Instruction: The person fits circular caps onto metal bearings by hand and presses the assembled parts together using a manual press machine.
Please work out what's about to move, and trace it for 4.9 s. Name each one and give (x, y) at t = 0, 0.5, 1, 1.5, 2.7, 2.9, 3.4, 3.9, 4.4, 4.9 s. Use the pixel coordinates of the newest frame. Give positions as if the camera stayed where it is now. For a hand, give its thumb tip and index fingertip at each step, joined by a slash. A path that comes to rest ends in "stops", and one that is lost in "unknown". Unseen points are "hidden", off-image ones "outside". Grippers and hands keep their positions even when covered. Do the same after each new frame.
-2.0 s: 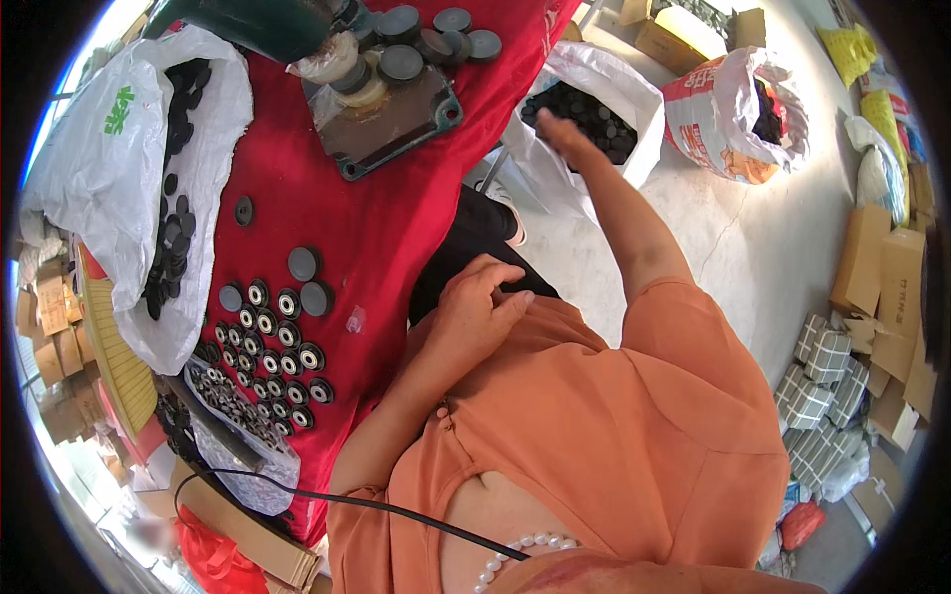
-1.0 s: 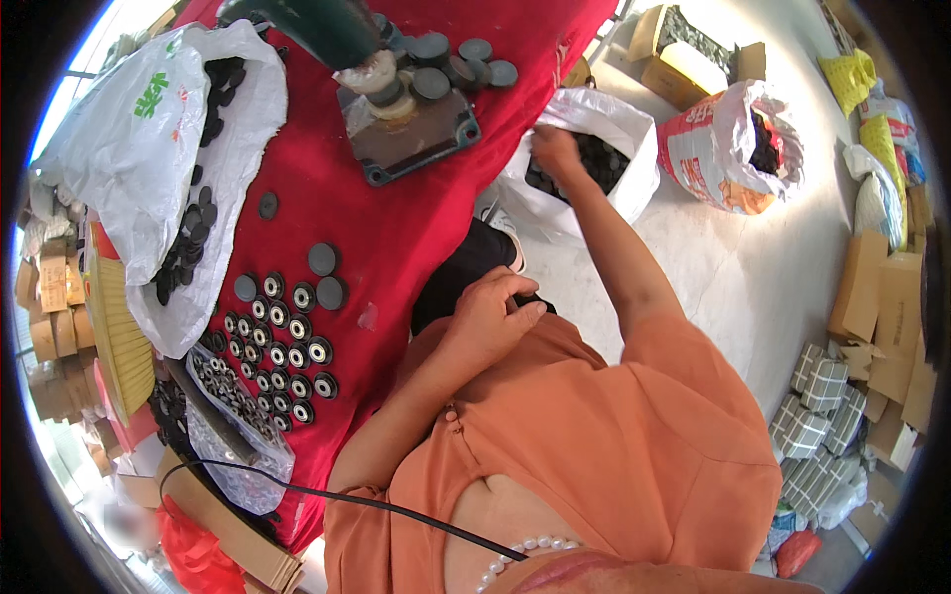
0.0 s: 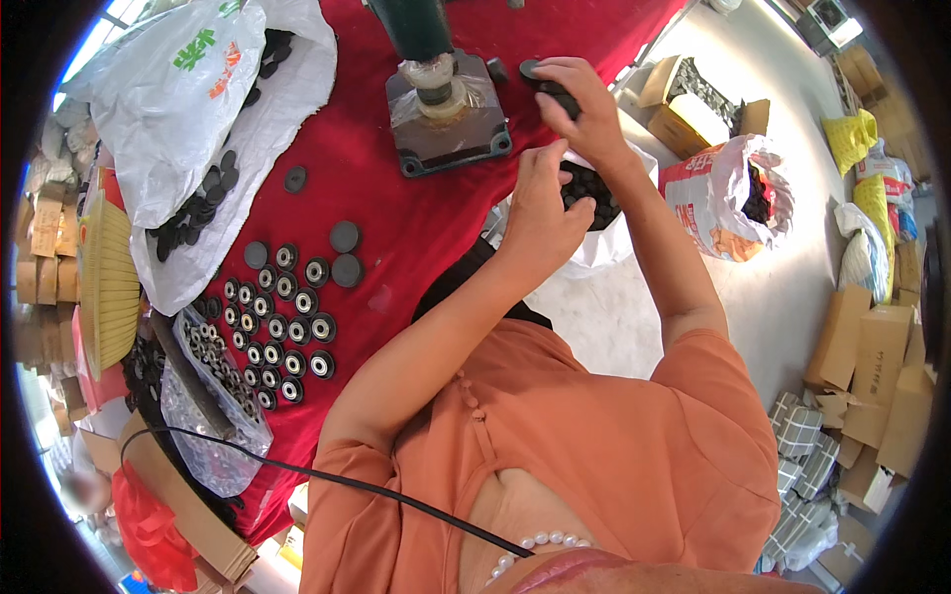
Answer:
green manual press: (429, 74) (429, 74) (429, 74) (429, 74) (426, 69) (419, 52) (411, 65) (409, 82) stops
white sack of black capped wheels: (594, 205) (585, 203) (577, 206) (559, 216) stops
bunch of black capped wheels: (550, 89) (519, 68) hidden hidden hidden hidden hidden hidden hidden hidden
left hand: (586, 203)/(565, 140) (574, 224)/(556, 183) (544, 238)/(537, 211) (544, 250)/(540, 227) (386, 280)/(380, 260) (346, 285)/(339, 274) (363, 269)/(357, 259) (370, 284)/(365, 276) (300, 295)/(295, 285) (361, 290)/(333, 253)
right hand: (538, 98)/(535, 71) (510, 62)/(507, 36) (510, 82)/(501, 59) (462, 73)/(447, 58) (391, 46)/(405, 31) (408, 45)/(420, 22) (422, 42)/(428, 25) (423, 127)/(436, 85) (567, 155)/(581, 131) (376, 227)/(338, 219)

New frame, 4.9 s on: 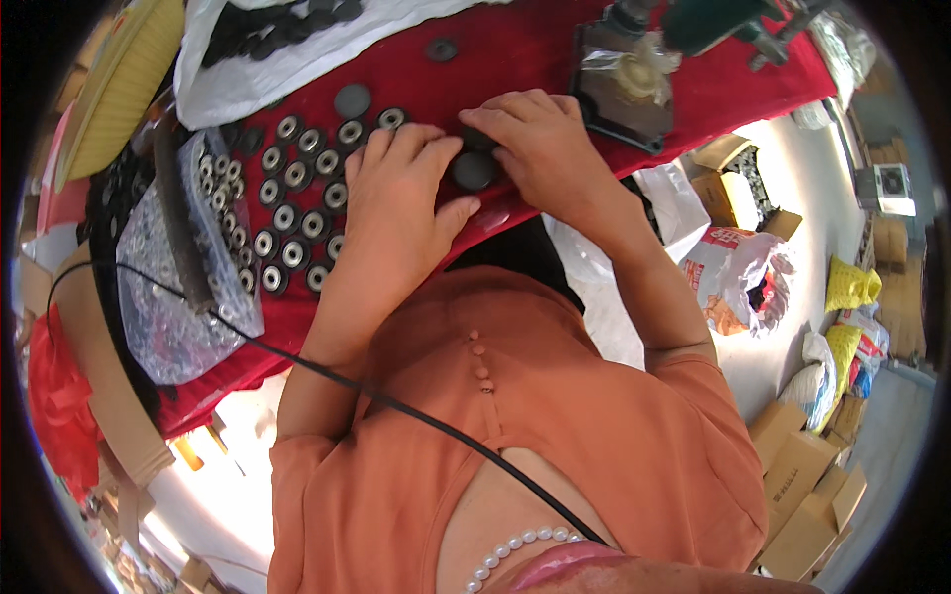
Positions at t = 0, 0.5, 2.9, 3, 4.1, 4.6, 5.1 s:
black capped wheel: (475, 137) (525, 135) (660, 80) (660, 80) hidden hidden hidden
black capped wheel: (473, 169) (489, 166) (467, 166) (474, 168) (641, 69) stops
left hand: (462, 197)/(457, 143) (493, 176)/(491, 122) (448, 191)/(458, 141) (458, 191)/(467, 147) (576, 74)/(551, 24) (418, 63)/(404, 35) (435, 69)/(422, 41)
right hand: (504, 142)/(471, 113) (514, 155)/(508, 109) (903, 186)/(864, 145) unknown

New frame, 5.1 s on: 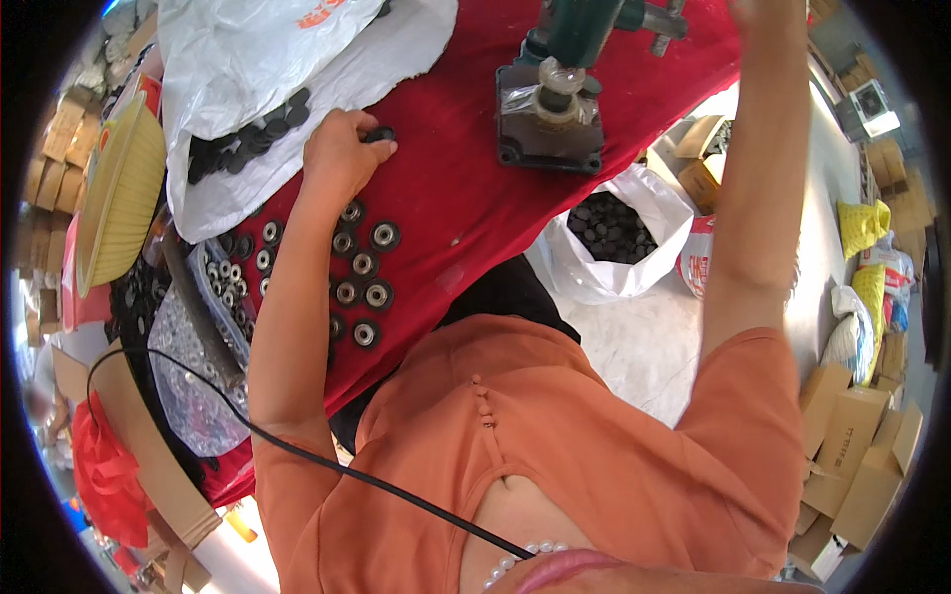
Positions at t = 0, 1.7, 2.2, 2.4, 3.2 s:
black capped wheel: (554, 99) (554, 99) (554, 99) (554, 99) (594, 119)
black capped wheel: (316, 199) (316, 199) (319, 200) (325, 199) (560, 97)
black disc with centre hole: (379, 137) (440, 189) (412, 212) stops
left hand: (387, 148)/(371, 124) (384, 278)/(352, 243) (354, 306)/(327, 282) (355, 311)/(327, 289) (434, 273)/(417, 240)

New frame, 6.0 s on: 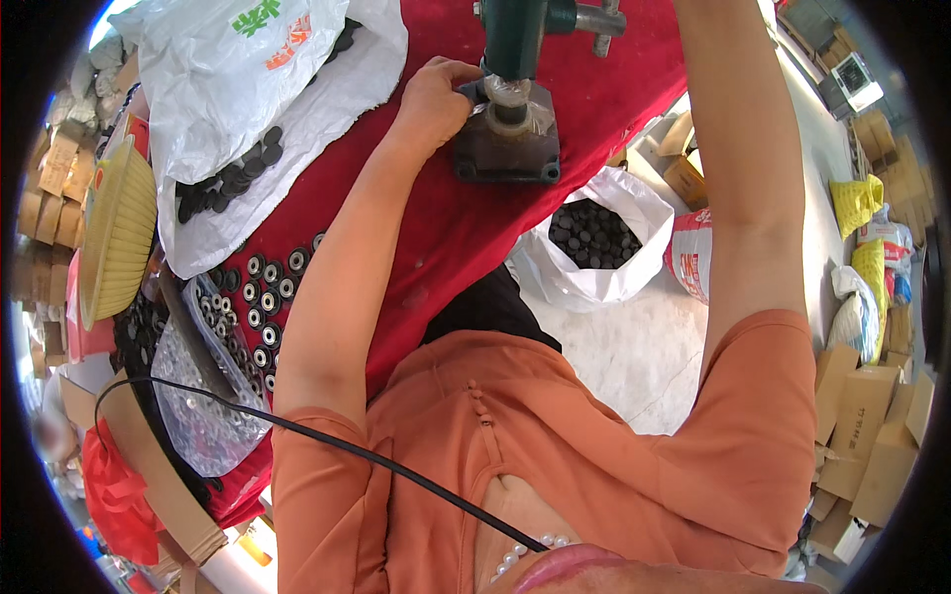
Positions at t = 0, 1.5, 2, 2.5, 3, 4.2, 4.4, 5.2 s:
black capped wheel: (507, 113) (470, 208) (449, 269) (568, 242) hidden hidden hidden hidden
group of black wheels with bearings: (273, 297) (273, 297) (273, 297) (273, 297) (273, 297) (273, 297) (273, 297) (296, 298)
left hand: (457, 98)/(473, 71) (442, 199)/(469, 164) (451, 286)/(440, 267) (474, 301)/(458, 261) (372, 338)/(354, 319) (337, 385)/(322, 376) (343, 391)/(325, 381) (371, 357)/(295, 332)

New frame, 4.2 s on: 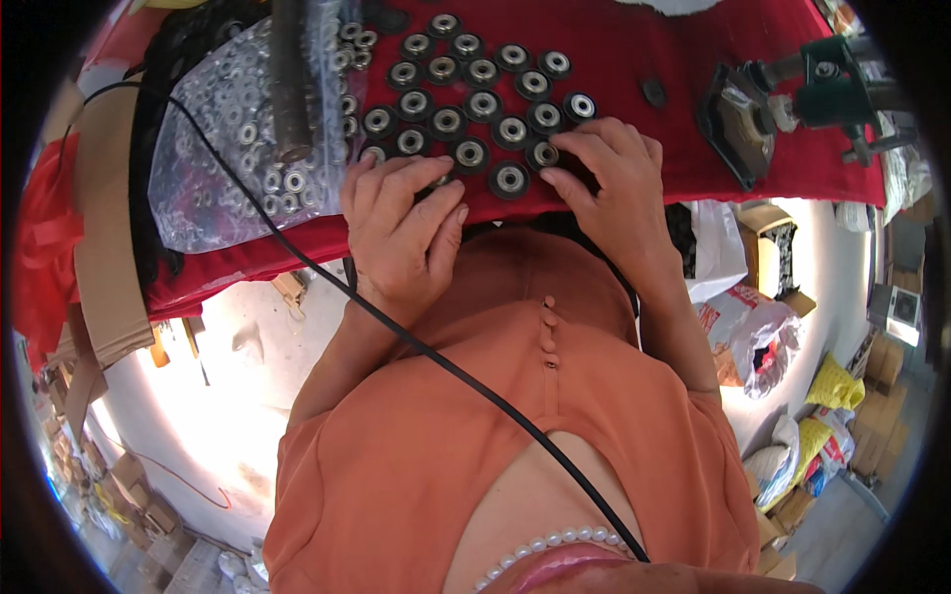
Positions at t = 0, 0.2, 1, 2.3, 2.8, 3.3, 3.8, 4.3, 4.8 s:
black disc with centre hole: (652, 92) (652, 92) (652, 92) (652, 92) (652, 92) (652, 92) (652, 92) (673, 90) (596, 27)
small metal bearing: hidden hidden hidden hidden (384, 45) outside (672, 98) (669, 96) (665, 94)
group of black wheels with bearings: (475, 107) (475, 107) (472, 90) (518, 75) stops
left hand: (456, 211)/(457, 190) (457, 222)/(456, 198) (501, 206)/(438, 122) (538, 160)/(462, 69) (488, 135)/(411, 71) (501, 168)/(432, 87) (491, 166)/(433, 84) (474, 176)/(443, 106) (469, 175)/(448, 109)
right hand: (554, 175)/(559, 142) (554, 178)/(564, 137) (486, 179)/(463, 130) (375, 53)/(359, 46) (389, 40)/(376, 35) (537, 10)/outside (673, 111)/(681, 93) stops

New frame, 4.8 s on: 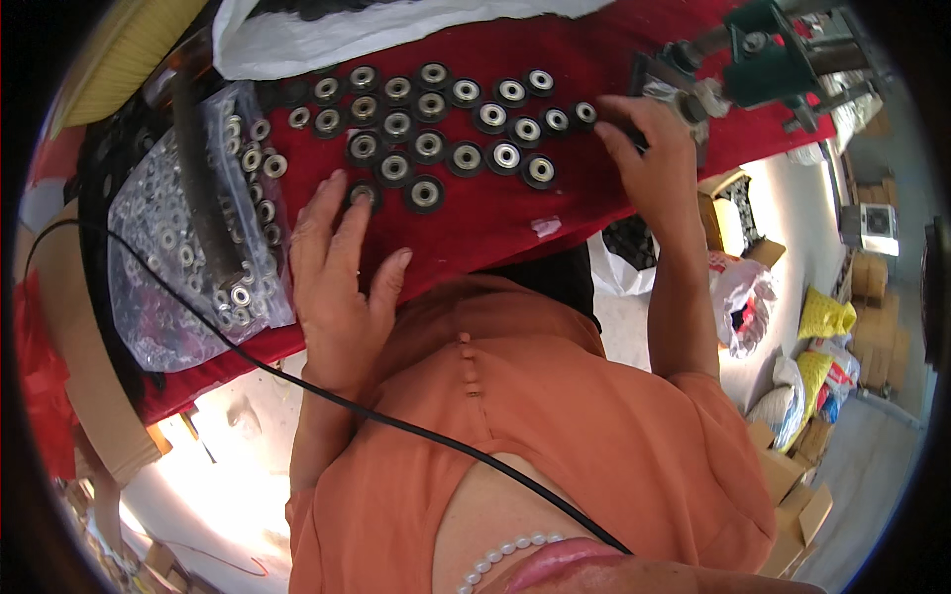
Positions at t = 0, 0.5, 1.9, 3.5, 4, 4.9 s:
left hand: (399, 250)/(363, 192) (377, 261)/(360, 233) (374, 263)/(357, 234) (420, 233)/(422, 203) (421, 234)/(416, 200) (429, 110)/(425, 86)
right hand: (598, 130)/(600, 104) (474, 149)/(461, 128) (348, 115)/(328, 101) (597, 155)/(586, 115) (606, 149)/(602, 120) (531, 85)/(526, 71)

